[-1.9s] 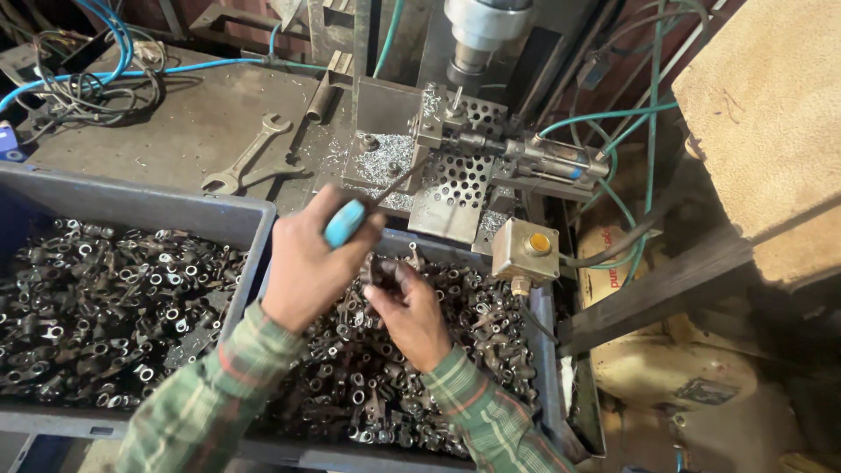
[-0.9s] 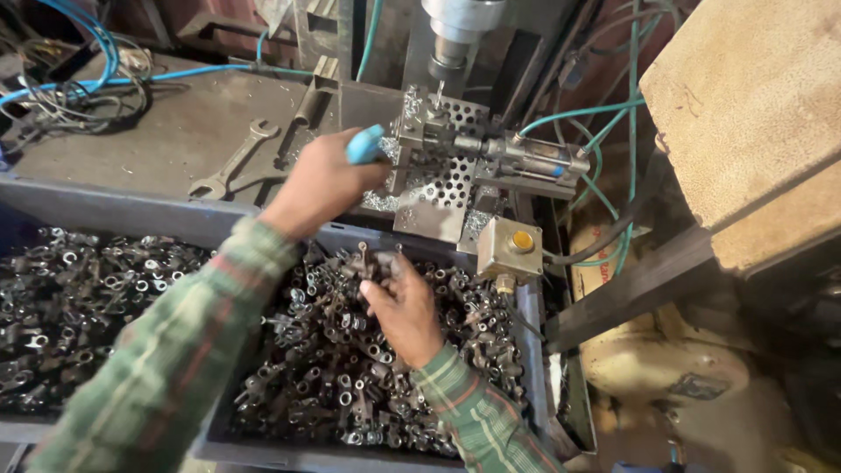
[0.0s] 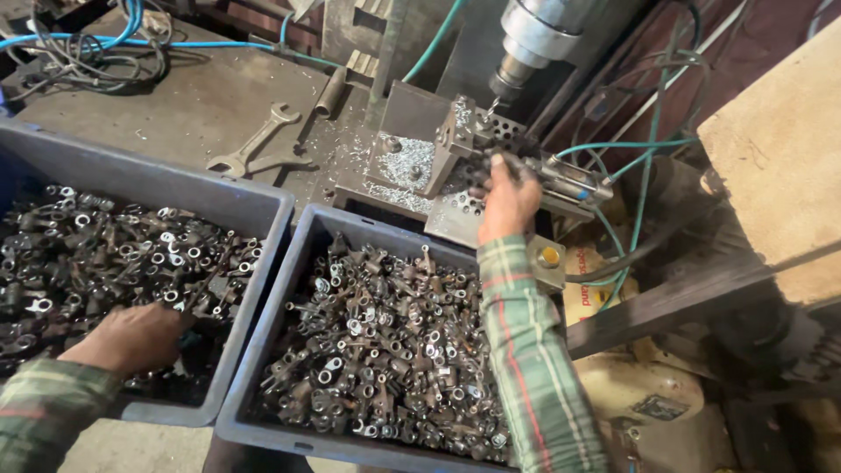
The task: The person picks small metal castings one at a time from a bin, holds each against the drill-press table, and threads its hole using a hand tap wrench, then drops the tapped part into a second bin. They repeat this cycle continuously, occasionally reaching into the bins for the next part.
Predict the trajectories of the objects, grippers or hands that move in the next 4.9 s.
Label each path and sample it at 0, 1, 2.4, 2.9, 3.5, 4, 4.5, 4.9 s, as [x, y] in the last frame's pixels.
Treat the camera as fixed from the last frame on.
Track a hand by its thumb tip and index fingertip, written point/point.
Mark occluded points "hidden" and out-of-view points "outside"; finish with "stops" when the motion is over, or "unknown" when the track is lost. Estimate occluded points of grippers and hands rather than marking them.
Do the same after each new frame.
blue-handled screwdriver: [184, 319] [174, 307] [165, 303] [109, 246] [348, 234] [347, 246] [359, 257] [360, 257]
small metal casting: hidden hidden hidden [146, 267] [394, 250] [404, 278] [386, 270] [387, 271]
left hand: [172, 339]/[193, 325] [155, 329]/[173, 321] [150, 334]/[161, 314] [175, 275]/[157, 263] [386, 269]/[372, 253] [373, 267]/[356, 230] [373, 271]/[363, 241] [373, 272]/[366, 243]
right hand: [497, 157]/[499, 153] [525, 269]/[536, 259] [352, 315]/[359, 303] [350, 310]/[359, 296] [405, 273]/[398, 257] [428, 271]/[406, 260] [392, 282]/[378, 271] [391, 284]/[378, 270]

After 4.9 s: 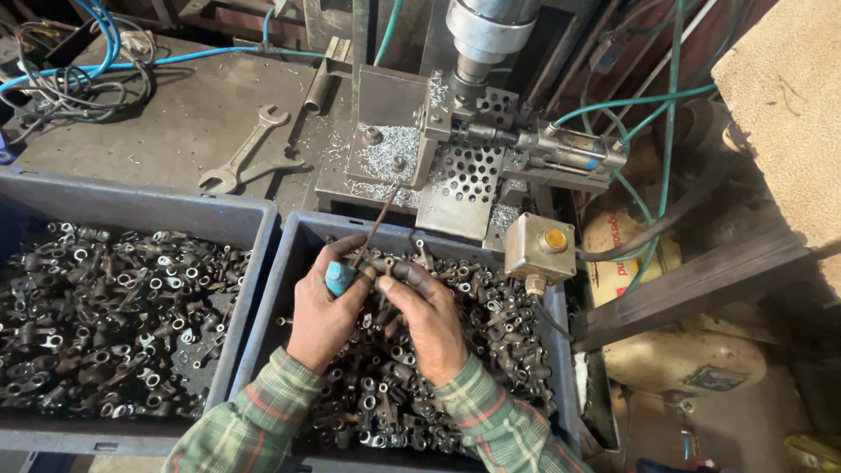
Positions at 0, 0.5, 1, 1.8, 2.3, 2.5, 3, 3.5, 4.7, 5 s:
blue-handled screwdriver: [355, 256] [356, 255] [356, 256] [359, 210] [451, 138] [470, 128] [340, 176] [201, 313] [239, 317] [234, 315]
small metal casting: [463, 129] [463, 129] [463, 129] [463, 129] [448, 166] [443, 180] [429, 213] hidden hidden hidden
small metal casting: [385, 268] [385, 267] [385, 268] [395, 289] [397, 281] [401, 283] [394, 272] [445, 230] [460, 128] [460, 128]
left hand: [369, 271]/[360, 241] [369, 271]/[362, 242] [369, 270]/[362, 243] [377, 221]/[364, 197] [444, 150]/[432, 138] [454, 145]/[444, 132] [345, 203]/[353, 179] [194, 325]/[208, 299] [209, 341]/[239, 307] [209, 345]/[238, 307]
right hand: [388, 282]/[376, 267] [387, 285]/[375, 267] [386, 284]/[374, 265] [385, 280]/[384, 269] [384, 276]/[381, 266] [386, 274]/[382, 267] [387, 281]/[386, 252] [463, 225]/[463, 210] [559, 232]/[569, 222] [531, 244]/[562, 226]

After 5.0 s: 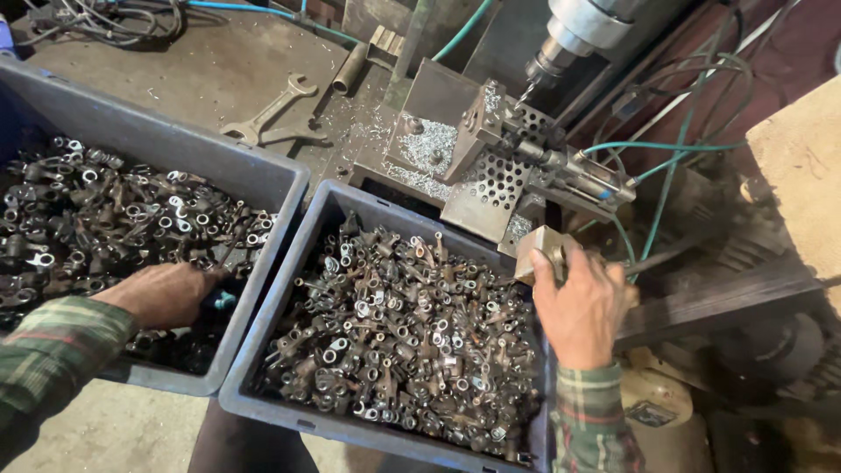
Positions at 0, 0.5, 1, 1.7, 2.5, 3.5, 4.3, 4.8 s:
blue-handled screwdriver: [222, 276] [216, 285] [221, 287] [214, 284] [220, 251] [355, 253] stops
small metal casting: hidden hidden hidden hidden [276, 257] [376, 280] stops
left hand: [192, 301]/[226, 269] [185, 300]/[218, 275] [197, 300]/[223, 266] [202, 305]/[210, 278] [248, 280]/[258, 250] [364, 283]/[362, 268] [362, 282]/[359, 268] [362, 274]/[362, 257]
right hand: [537, 258]/[565, 248] [394, 275]/[441, 237] [401, 253]/[422, 234] [409, 283]/[433, 254] [372, 290]/[376, 253] [381, 302]/[377, 268] [380, 300]/[379, 280] [381, 298]/[380, 276]

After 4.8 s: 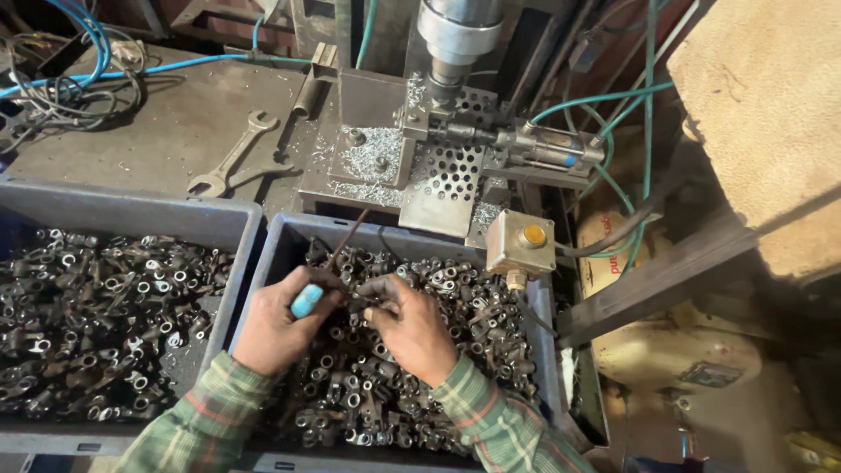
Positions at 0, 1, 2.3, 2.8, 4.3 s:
blue-handled screwdriver: [325, 272] [431, 119] [409, 126] [209, 176] [221, 287]
small metal casting: [359, 300] [375, 290] [381, 285] [385, 265] [437, 126]
left hand: [338, 296]/[335, 279] [426, 135]/[408, 135] [419, 160]/[407, 147] [230, 190]/[219, 172] [213, 325]/[239, 283]
right hand: [368, 314]/[364, 293] [363, 305]/[360, 281] [371, 297]/[370, 273] [390, 282]/[385, 259] [526, 224]/[543, 219]

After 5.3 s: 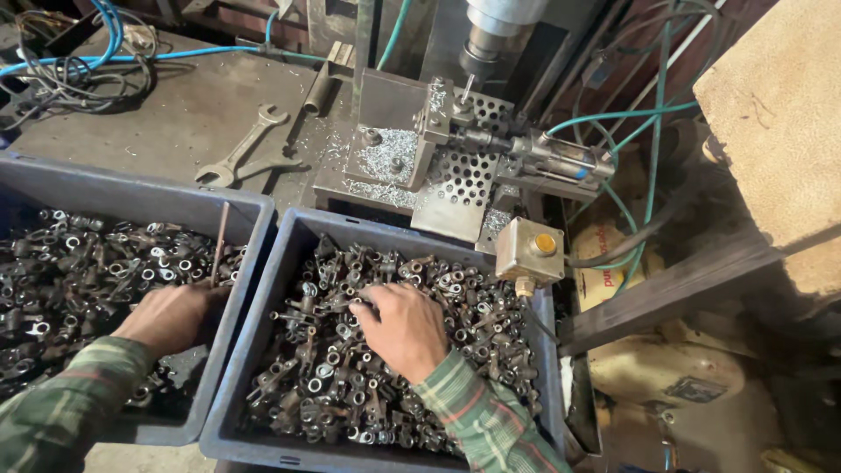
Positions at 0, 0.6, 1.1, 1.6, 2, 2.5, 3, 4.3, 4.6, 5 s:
blue-handled screwdriver: [214, 276] [228, 199] [347, 236] [352, 243] [340, 235] [339, 238] [339, 237] [318, 132] [375, 130] [442, 99]
small metal casting: hidden [288, 206] [395, 251] [398, 264] [393, 254] [388, 263] [387, 265] [379, 258] stops
left hand: [205, 315]/[229, 291] [296, 236]/[279, 190] [374, 274]/[382, 233] [379, 287]/[387, 243] [370, 277]/[372, 237] [365, 278]/[361, 253] [365, 278]/[360, 254] [334, 192]/[328, 120] [412, 139]/[404, 146] [476, 122]/[472, 117]
right hand: [352, 308]/[363, 298] [363, 284]/[372, 270] [396, 262]/[400, 239] [394, 272]/[394, 259] [412, 258]/[412, 251] [394, 268]/[398, 264] [392, 272]/[397, 266] [390, 265]/[387, 257] stops

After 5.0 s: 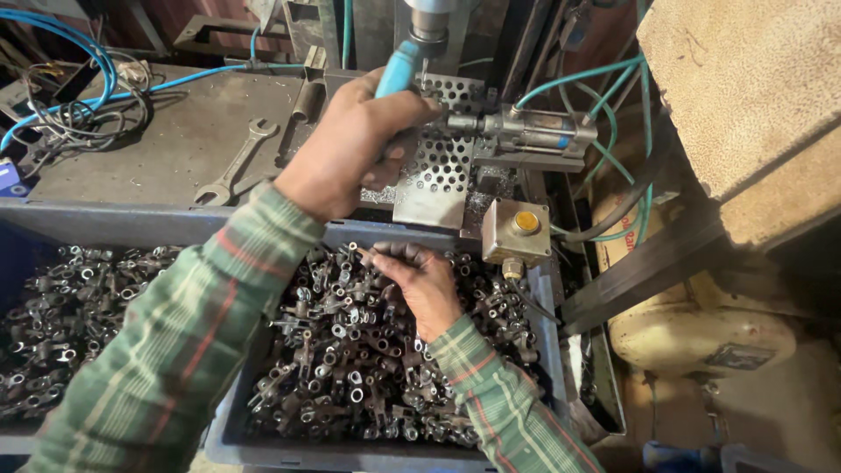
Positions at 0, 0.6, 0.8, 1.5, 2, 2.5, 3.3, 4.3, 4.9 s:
blue-handled screwdriver: [392, 85] [414, 77] [398, 65] [239, 181] [444, 191] [431, 148] [429, 147] [308, 245] [191, 338]
small metal casting: [425, 118] [425, 118] [425, 118] [425, 118] [430, 123] [429, 118] hidden [414, 215] hidden
small metal casting: [368, 254] [368, 255] [367, 255] [379, 248] [377, 250] [375, 252] hidden [378, 251] [474, 118]
left hand: [428, 104]/[427, 99] [440, 99]/[435, 103] [428, 85]/[422, 98] [269, 215]/[261, 216] [456, 221]/[449, 199] [454, 185]/[445, 165] [458, 193]/[448, 174] [331, 284]/[315, 266] [197, 368]/[206, 346]
right hand: [379, 260]/[377, 251] [380, 261]/[380, 252] [380, 262]/[380, 254] [393, 256]/[389, 248] [395, 250]/[402, 231] [388, 256]/[380, 250] [386, 267]/[388, 256] [388, 260]/[383, 253] [472, 124]/[471, 111]

